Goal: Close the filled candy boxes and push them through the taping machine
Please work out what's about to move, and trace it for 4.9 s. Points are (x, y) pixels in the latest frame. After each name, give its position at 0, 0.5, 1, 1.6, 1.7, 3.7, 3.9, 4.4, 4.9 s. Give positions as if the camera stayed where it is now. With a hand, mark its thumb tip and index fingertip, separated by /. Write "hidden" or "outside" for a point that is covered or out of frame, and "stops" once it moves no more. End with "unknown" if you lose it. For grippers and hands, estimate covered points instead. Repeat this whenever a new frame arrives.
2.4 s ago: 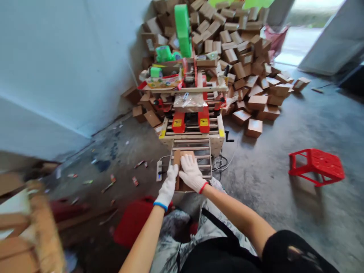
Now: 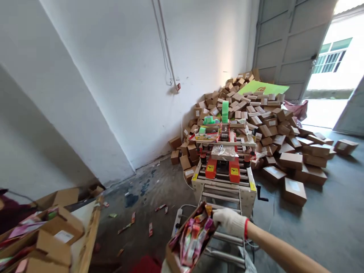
cardboard candy box: hidden (222, 223) (218, 223) (225, 205) (226, 205) hidden hidden hidden hidden
cardboard candy box: (37, 256) (37, 256) (37, 256) (37, 256) (37, 256) (37, 256) outside outside (223, 219)

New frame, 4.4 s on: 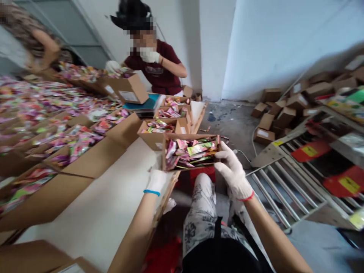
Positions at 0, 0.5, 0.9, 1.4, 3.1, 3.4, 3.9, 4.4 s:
cardboard candy box: (191, 152) (295, 194) (293, 193) (298, 190) hidden hidden hidden hidden
cardboard candy box: (163, 132) (163, 132) (163, 132) (163, 132) (158, 151) (216, 163) (281, 187) (278, 189)
left hand: (169, 153)/(172, 151) (293, 195)/(272, 174) (283, 189)/(273, 180) (286, 198)/(280, 177) unknown
right hand: (216, 163)/(214, 157) (305, 196)/(315, 188) (300, 185)/(300, 190) (307, 184)/(306, 184) (181, 151)/(180, 151) (238, 161)/(243, 147) (302, 191)/(299, 191) (295, 176)/(293, 178)

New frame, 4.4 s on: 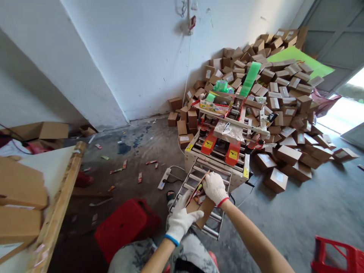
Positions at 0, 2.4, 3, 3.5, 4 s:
cardboard candy box: hidden outside (209, 202) (202, 202) (204, 199)
right hand: (204, 181)/(205, 183) outside (222, 191)/(222, 179) (212, 182)/(214, 184) (202, 194)/(204, 196)

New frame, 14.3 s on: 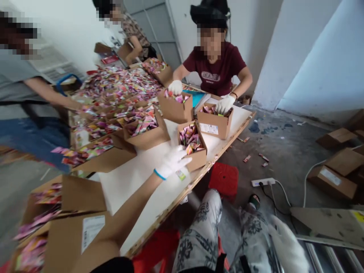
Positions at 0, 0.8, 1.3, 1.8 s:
cardboard candy box: (192, 145) (153, 186) (290, 258) outside
right hand: (257, 216)/(256, 208) (177, 201)/(177, 203) outside outside

